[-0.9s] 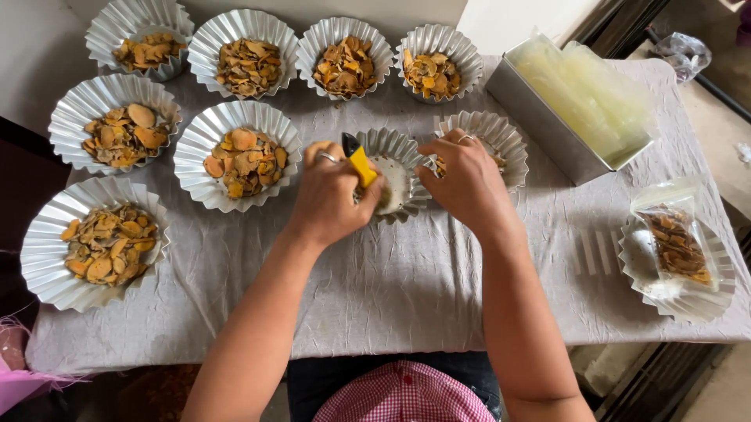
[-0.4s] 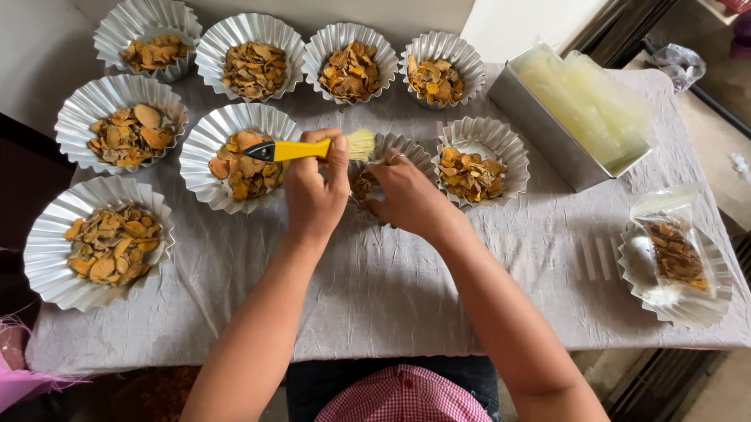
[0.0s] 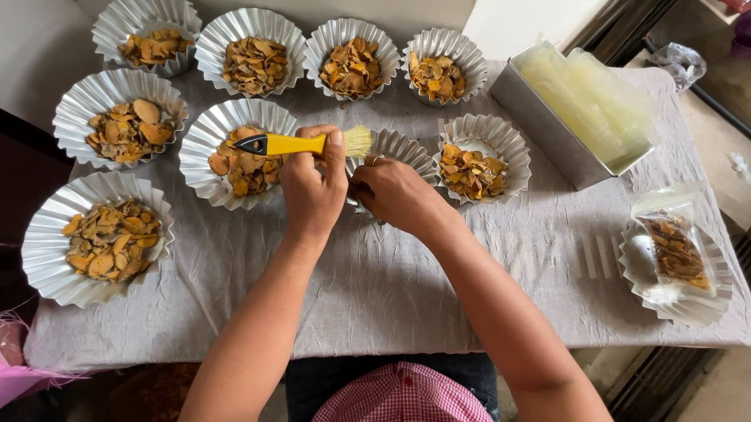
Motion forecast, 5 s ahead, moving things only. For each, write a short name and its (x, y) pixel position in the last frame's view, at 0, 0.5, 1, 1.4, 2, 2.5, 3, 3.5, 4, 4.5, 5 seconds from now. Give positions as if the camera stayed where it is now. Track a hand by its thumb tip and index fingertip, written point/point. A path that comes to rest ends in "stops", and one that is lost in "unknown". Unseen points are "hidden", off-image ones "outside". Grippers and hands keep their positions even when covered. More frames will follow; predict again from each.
yellow-handled brush: (304, 144) (303, 146) (295, 144) (351, 154) (317, 149) (303, 141) (289, 149) (297, 144) (296, 140) (309, 148) (300, 143)
dried turmeric slice: hidden hidden (391, 153) (478, 159) hidden hidden hidden hidden hidden hidden hidden
left hand: (333, 133)/(335, 131) (335, 134)/(336, 130) (336, 139)/(343, 138) (376, 161)/(369, 167) (347, 138)/(344, 132) (336, 132)/(336, 129) (330, 134)/(333, 131) (335, 135)/(340, 135) (333, 133)/(336, 134) (345, 145)/(353, 149) (334, 138)/(341, 141)
right hand: (359, 197)/(354, 186) (358, 194)/(354, 187) (395, 155)/(397, 151) (482, 174)/(482, 163) (385, 183)/(384, 178) (362, 186)/(361, 183) (373, 163)/(372, 156) (478, 158)/(477, 149) (397, 191)/(398, 186) (401, 137)/(404, 128) (461, 180)/(442, 150)

